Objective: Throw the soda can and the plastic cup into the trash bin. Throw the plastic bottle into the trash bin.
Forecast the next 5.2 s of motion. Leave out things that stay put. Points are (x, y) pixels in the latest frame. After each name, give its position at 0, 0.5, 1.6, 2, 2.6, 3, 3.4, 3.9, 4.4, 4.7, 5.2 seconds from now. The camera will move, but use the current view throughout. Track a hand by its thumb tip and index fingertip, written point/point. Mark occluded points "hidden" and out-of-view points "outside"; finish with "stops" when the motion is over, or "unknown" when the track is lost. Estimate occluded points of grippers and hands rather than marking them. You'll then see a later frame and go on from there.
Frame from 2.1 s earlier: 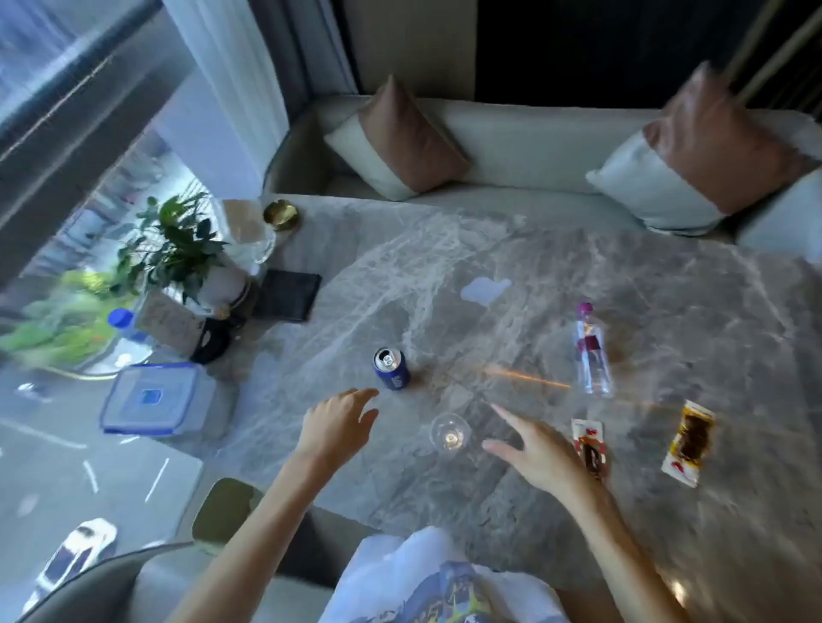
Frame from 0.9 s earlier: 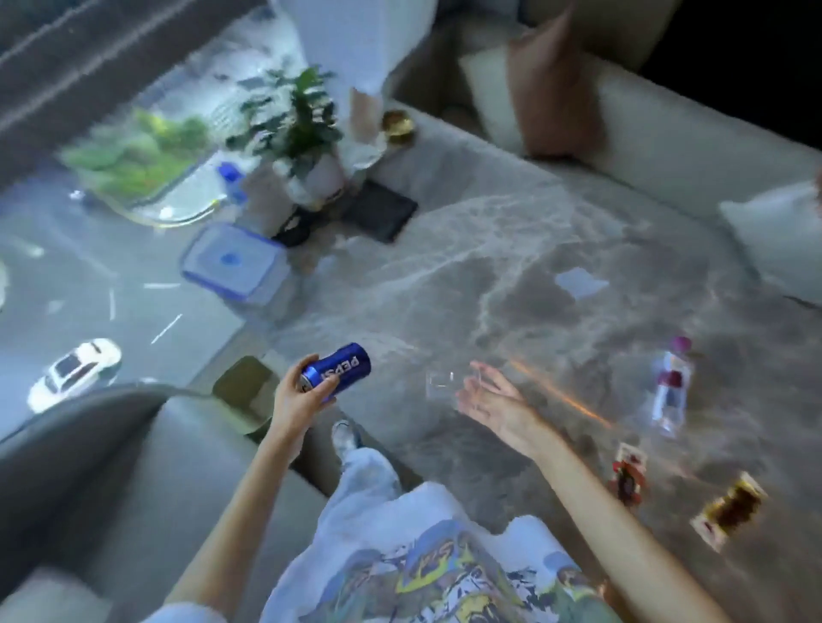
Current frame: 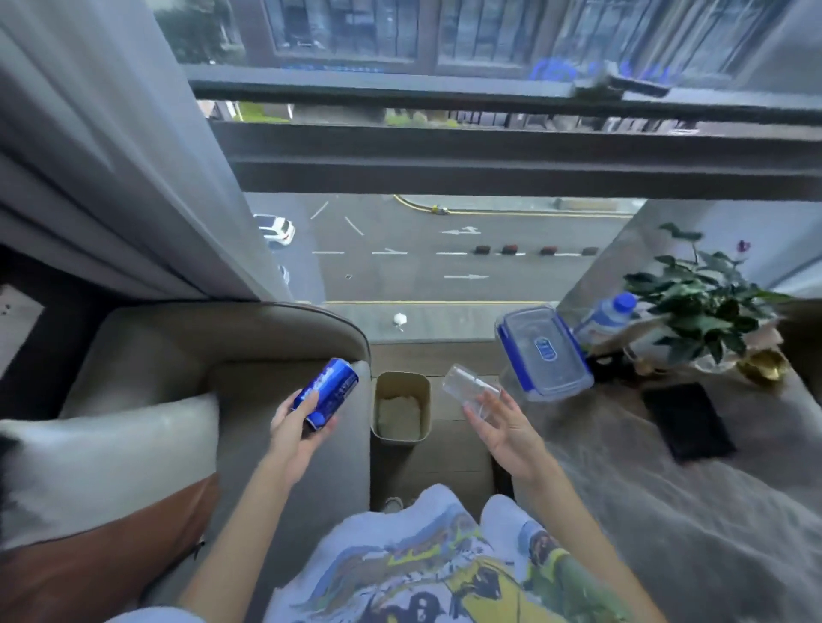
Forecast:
blue Pepsi can: (324, 394) (347, 359) (387, 410) (395, 415) stops
clear plastic cup: (470, 388) (445, 325) hidden hidden hidden hidden hidden hidden hidden hidden hidden
left hand: (317, 395)/(312, 394) (336, 359)/(336, 368) (383, 400)/(381, 416) (399, 398)/(397, 409) (418, 359)/(415, 345) (564, 405)/(563, 384) outside outside outside outside outside
right hand: (484, 395)/(485, 386) (460, 325)/(457, 329) (407, 408)/(413, 419) (408, 415)/(416, 415) (449, 350)/(462, 344) (660, 504)/(655, 494) outside outside outside outside outside

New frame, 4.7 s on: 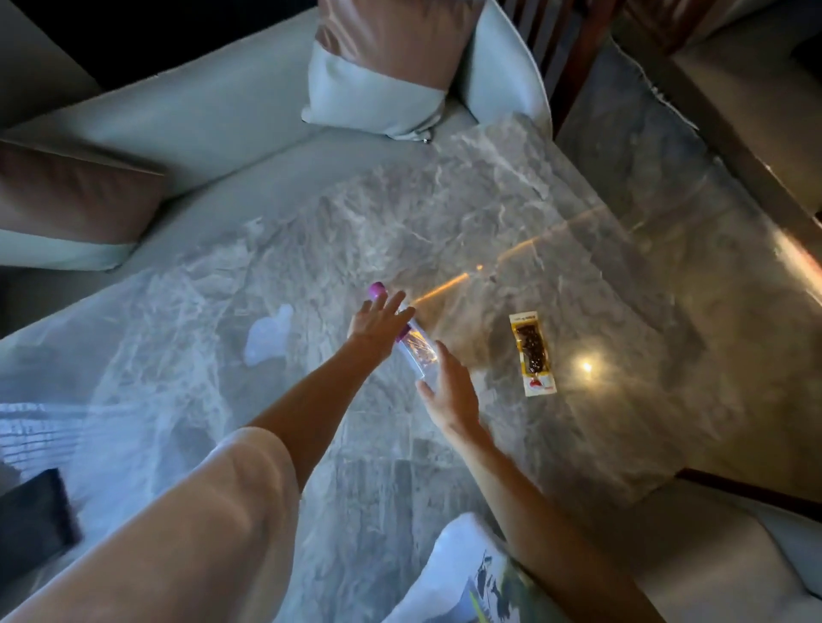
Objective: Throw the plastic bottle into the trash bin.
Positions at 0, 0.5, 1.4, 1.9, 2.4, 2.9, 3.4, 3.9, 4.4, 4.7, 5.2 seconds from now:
clear plastic bottle with purple cap: (411, 338) (374, 430) outside outside outside outside outside outside outside outside hidden
left hand: (386, 331)/(410, 304) (341, 465)/(338, 437) outside outside outside outside outside outside outside outside outside
right hand: (420, 381)/(438, 343) (412, 394)/(405, 395) outside outside outside outside outside outside outside outside outside

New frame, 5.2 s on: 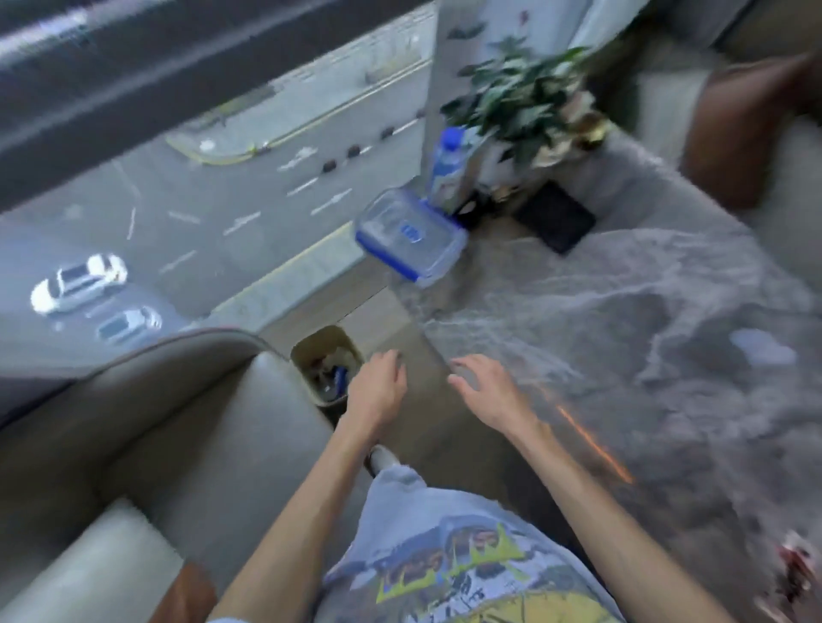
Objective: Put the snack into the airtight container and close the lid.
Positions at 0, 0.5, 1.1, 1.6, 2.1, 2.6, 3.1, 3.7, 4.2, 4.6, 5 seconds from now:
clear container base with blue latches: (411, 241) (411, 241) (411, 241) (411, 241) (458, 290) (616, 450) (631, 469) (627, 468) (625, 470) (619, 473) (646, 476)
clear container lid with blue label: (411, 233) (411, 233) (411, 233) (411, 233) (463, 283) (626, 450) (638, 466) (634, 464) (633, 468) (626, 469) (655, 474)
left hand: (402, 367)/(398, 359) (714, 449)/(705, 433) (535, 271)/(531, 279) (344, 200)/(336, 191) (415, 268)/(408, 259) (606, 412)/(597, 380) (615, 439)/(600, 434) (606, 440)/(604, 446) (579, 442)/(590, 454) (591, 438)/(588, 429) (645, 450)/(625, 457)
right hand: (449, 375)/(453, 366) (817, 554)/(815, 545) (623, 342)/(629, 333) (443, 231)/(463, 237) (501, 298)/(510, 295) (630, 509)/(624, 509) (710, 522)/(697, 513) (667, 500)/(660, 500) (670, 506)/(657, 503) (668, 517)/(658, 505) (684, 498)/(692, 489)

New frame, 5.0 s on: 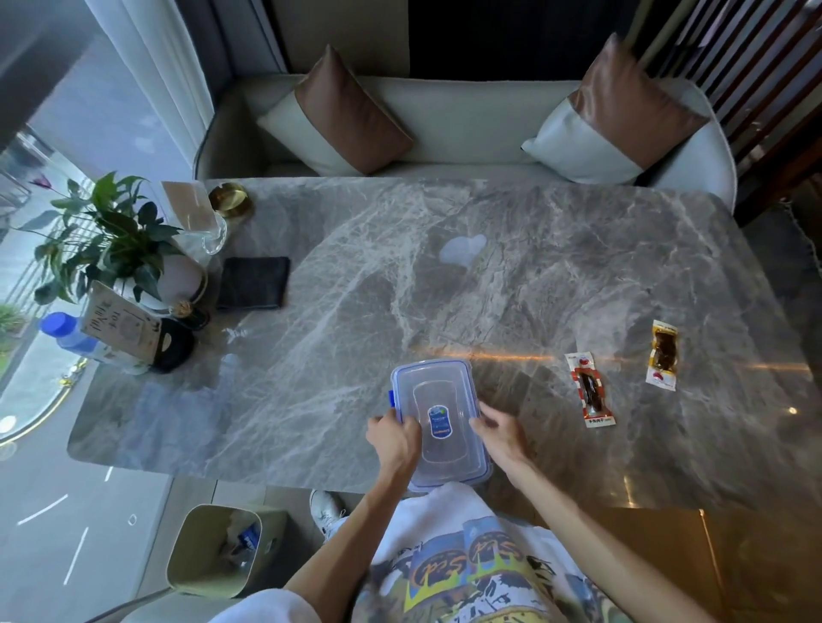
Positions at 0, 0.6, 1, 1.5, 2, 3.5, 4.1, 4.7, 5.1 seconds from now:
red and white snack packet: (590, 389) (590, 389) (590, 389) (590, 389) (590, 389) (595, 385) (681, 344) (668, 354) (642, 345)
yellow snack packet: (664, 355) (664, 355) (664, 355) (664, 355) (664, 355) (664, 355) (664, 355) (658, 358) (625, 351)
clear container base with blue latches: (438, 428) (432, 425) (385, 408) (389, 406) stops
clear container lid with blue label: (439, 421) (594, 451) (511, 410) (478, 407) stops
left hand: (403, 422)/(410, 431) (383, 390)/(388, 376) (334, 436)/(321, 412) (340, 427)/(338, 415) (340, 417)/(341, 397) (586, 361)/(575, 355) (684, 319)/(681, 314) (658, 336)/(659, 327) (609, 345)/(620, 337)
right hand: (470, 418)/(479, 400) (629, 478)/(640, 458) (540, 421)/(547, 404) (506, 415)/(514, 401) (492, 440)/(503, 405) (595, 408)/(604, 401) (675, 360)/(677, 362) (667, 374)/(680, 374) (655, 357)/(663, 355)

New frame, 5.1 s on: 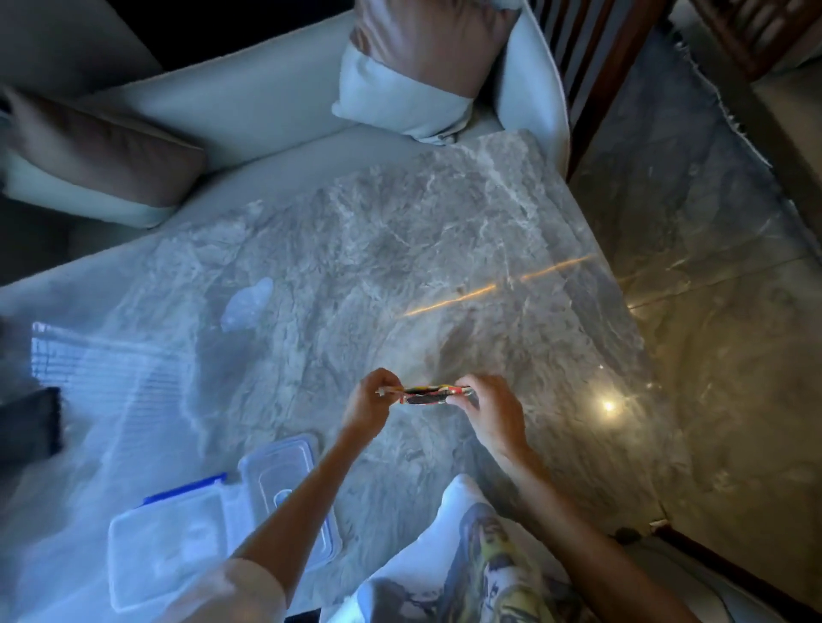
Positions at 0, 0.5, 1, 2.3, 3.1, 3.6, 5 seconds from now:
red and white snack packet: (426, 394) (428, 411) (398, 433) (196, 521) (225, 516) (226, 517) (233, 509)
left hand: (397, 399)/(400, 392) (402, 420)/(393, 420) (356, 448)/(359, 445) (110, 555)/(118, 554) (145, 549)/(169, 537) (146, 561)/(164, 548) (157, 485)/(174, 473)
right hand: (449, 398)/(459, 392) (448, 417)/(451, 405) (416, 440)/(413, 424) (183, 545)/(183, 530) (188, 551)/(192, 528) (192, 552)/(188, 533) (233, 516)/(235, 527)

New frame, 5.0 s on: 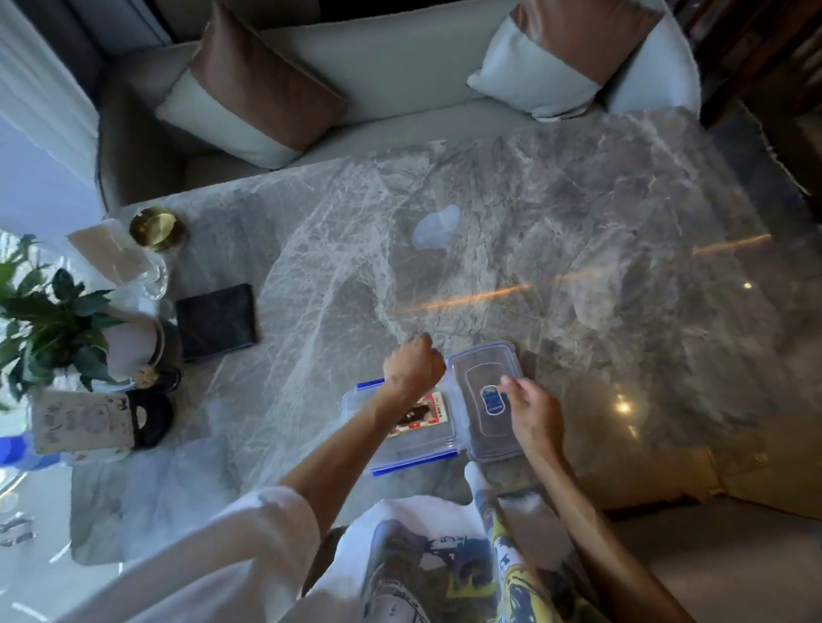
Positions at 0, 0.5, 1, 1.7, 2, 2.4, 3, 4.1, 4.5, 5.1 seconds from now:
clear container lid with blue label: (492, 399) (494, 400) (487, 319) (397, 420) stops
left hand: (427, 352)/(426, 349) (474, 367)/(481, 340) (437, 295)/(425, 286) (348, 442)/(339, 450) (354, 444)/(344, 448) (354, 438)/(343, 437) (392, 393)/(384, 360) (397, 450)/(396, 415) (400, 486)/(406, 416) (400, 479)/(407, 416)
right hand: (506, 379)/(497, 393) (522, 445)/(526, 454) (531, 350)/(551, 329) (445, 408)/(451, 385) (451, 414)/(457, 390) (449, 412)/(458, 391) (418, 436)/(404, 391) (432, 450)/(429, 465) (434, 465)/(431, 467) (440, 493)/(422, 435)

